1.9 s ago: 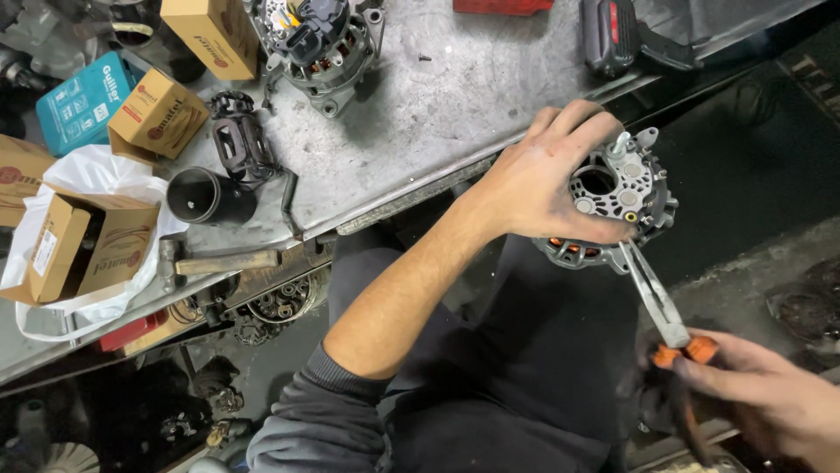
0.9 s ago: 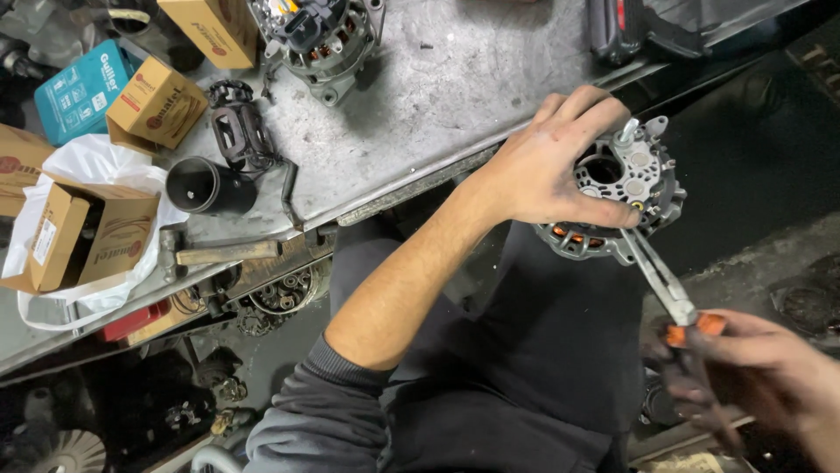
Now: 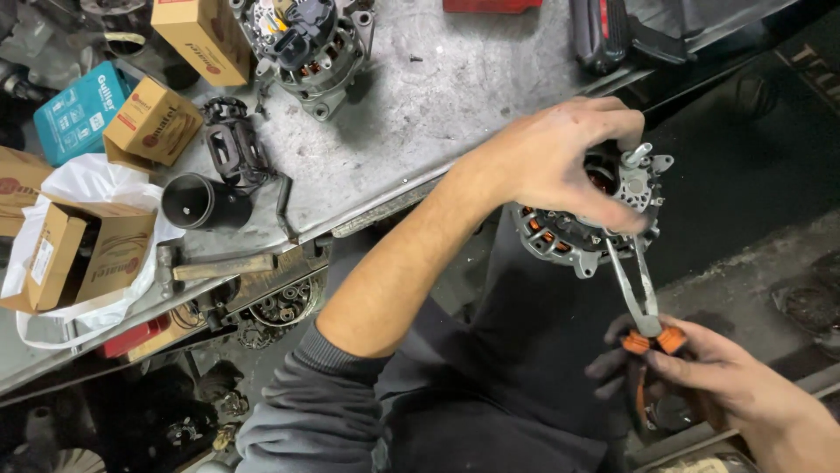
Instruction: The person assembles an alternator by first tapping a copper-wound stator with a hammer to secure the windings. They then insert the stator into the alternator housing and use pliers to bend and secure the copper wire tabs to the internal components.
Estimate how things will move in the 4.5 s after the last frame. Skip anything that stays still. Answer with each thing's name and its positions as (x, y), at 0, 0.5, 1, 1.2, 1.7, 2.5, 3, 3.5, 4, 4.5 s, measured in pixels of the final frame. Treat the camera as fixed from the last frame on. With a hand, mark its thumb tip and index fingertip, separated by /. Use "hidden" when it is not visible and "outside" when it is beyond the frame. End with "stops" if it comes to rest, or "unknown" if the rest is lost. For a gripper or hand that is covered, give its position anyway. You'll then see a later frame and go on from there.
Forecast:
orange-handled needle-nose pliers: (651, 332) (633, 330) (649, 331) (694, 313) (630, 333) (616, 330) (619, 325) (608, 323) (621, 322) (697, 330)
left hand: (632, 236)/(633, 150) (644, 208)/(598, 155) (636, 205)/(602, 149) (633, 208)/(602, 152) (637, 205)/(609, 147) (628, 204)/(601, 150) (630, 206)/(608, 145) (631, 204)/(608, 143) (628, 202)/(600, 144) (586, 269)/(611, 139)
right hand: (653, 358)/(629, 336) (638, 348)/(598, 337) (669, 346)/(629, 345) (702, 327)/(681, 311) (626, 357)/(594, 351) (615, 345)/(580, 333) (615, 341)/(582, 321) (595, 341)/(573, 335) (623, 342)/(591, 330) (699, 358)/(662, 322)

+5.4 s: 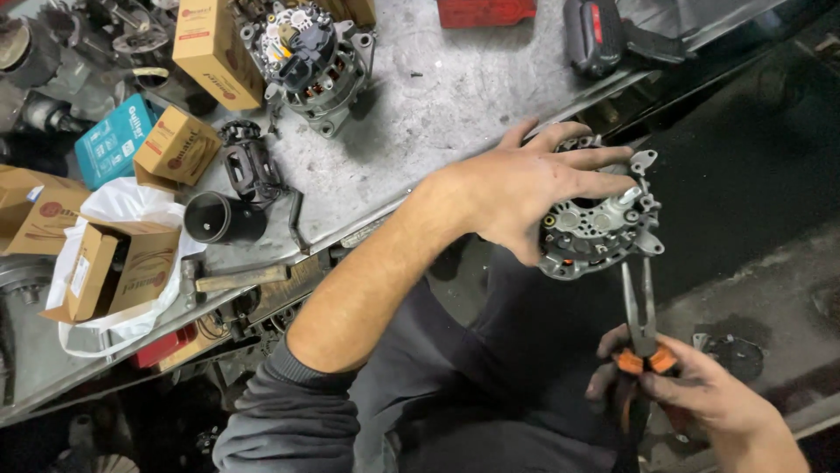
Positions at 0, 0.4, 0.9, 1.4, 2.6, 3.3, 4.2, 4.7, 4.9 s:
orange-handled needle-nose pliers: (644, 352) (631, 340) (616, 330) (611, 327) (600, 328) (681, 292) (580, 328) (578, 329) (617, 356)
left hand: (521, 261)/(625, 186) (608, 253)/(633, 181) (605, 244)/(633, 181) (606, 242)/(630, 178) (604, 243)/(632, 179) (592, 244)/(623, 182) (603, 236)/(621, 178) (600, 242)/(623, 181) (563, 289)/(617, 181)
right hand: (648, 377)/(609, 348) (634, 364)/(596, 337) (617, 352)/(580, 328) (611, 344)/(576, 326) (593, 345)/(570, 335) (695, 339)/(658, 302) (553, 347)/(543, 333) (558, 349)/(549, 327) (605, 382)/(574, 341)

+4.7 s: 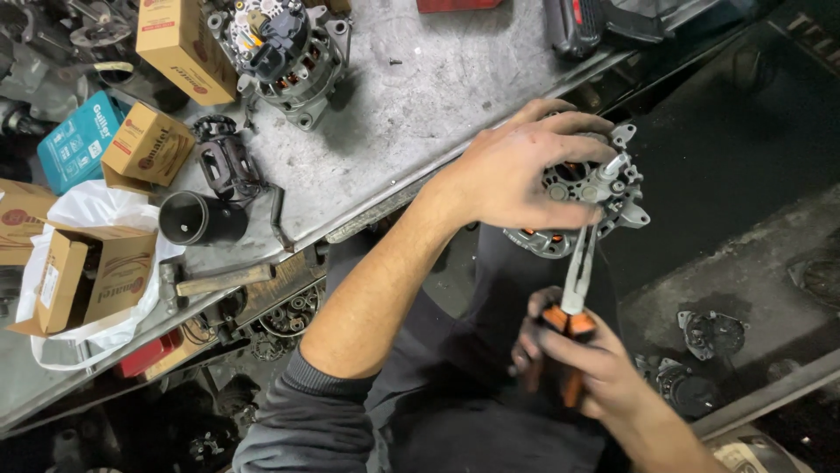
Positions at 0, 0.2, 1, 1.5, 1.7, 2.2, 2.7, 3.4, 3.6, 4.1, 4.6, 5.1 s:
orange-handled needle-nose pliers: (571, 313) (610, 338) (603, 332) (594, 321) (590, 321) (572, 327) (635, 317) (616, 324) (594, 326) (550, 317) (579, 325) (576, 325)
left hand: (591, 223)/(612, 159) (554, 273)/(606, 158) (533, 261)/(607, 173) (586, 231)/(604, 172) (590, 230)/(609, 173) (594, 230)/(613, 176) (591, 230)/(608, 173) (588, 229)/(606, 174) (589, 230)/(606, 173) (583, 224)/(600, 174) (570, 223)/(591, 172) (538, 209)/(586, 172)
right hand: (551, 334)/(541, 312) (599, 364)/(567, 325) (602, 354)/(567, 332) (590, 342)/(555, 326) (585, 341)/(550, 328) (561, 333)/(533, 334) (641, 322)/(612, 336) (592, 353)/(583, 339) (565, 345)/(555, 334) (528, 321)/(508, 317) (584, 351)/(545, 325) (583, 349)/(548, 320)

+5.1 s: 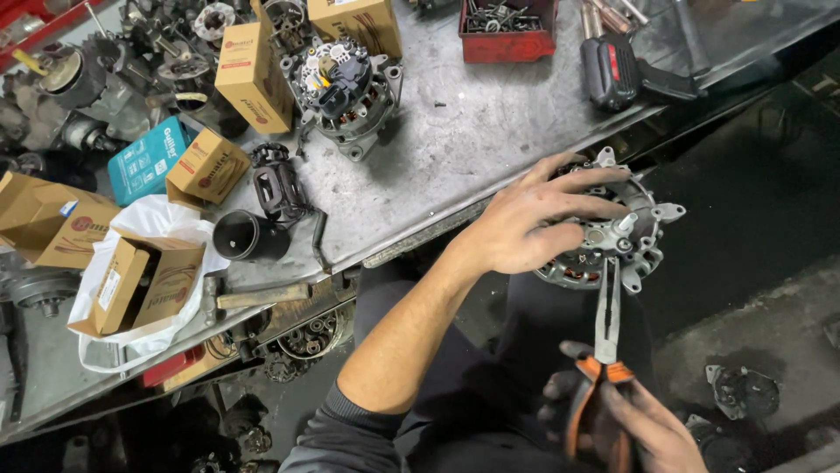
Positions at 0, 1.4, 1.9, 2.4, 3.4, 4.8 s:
alternator housing with copper-wound stator: (601, 226) (601, 222) (580, 219) (572, 215) (589, 199) (600, 192)
orange-handled needle-nose pliers: (605, 361) (629, 369) (720, 281) (678, 231) (670, 146) (633, 341)
left hand: (576, 243)/(624, 212) (604, 277)/(608, 222) (540, 290)/(552, 189) (496, 217)/(512, 194) (599, 259)/(517, 182) (552, 212)/(537, 186)
right hand: (613, 385)/(576, 355) (629, 397)/(593, 362) (653, 296)/(675, 274) (625, 254)/(657, 229) (648, 156)/(646, 151) (639, 365)/(621, 346)

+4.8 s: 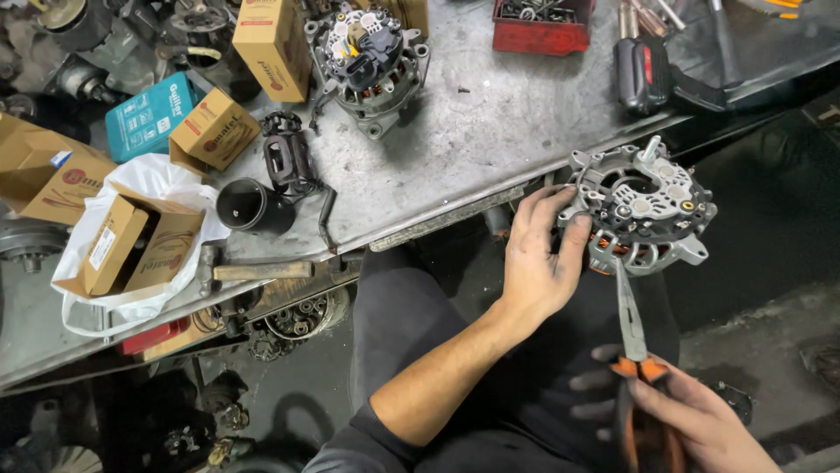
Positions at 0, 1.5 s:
orange-handled needle-nose pliers: (637, 360) (627, 330)
right hand: (642, 385)/(623, 363) (639, 349)/(597, 329)

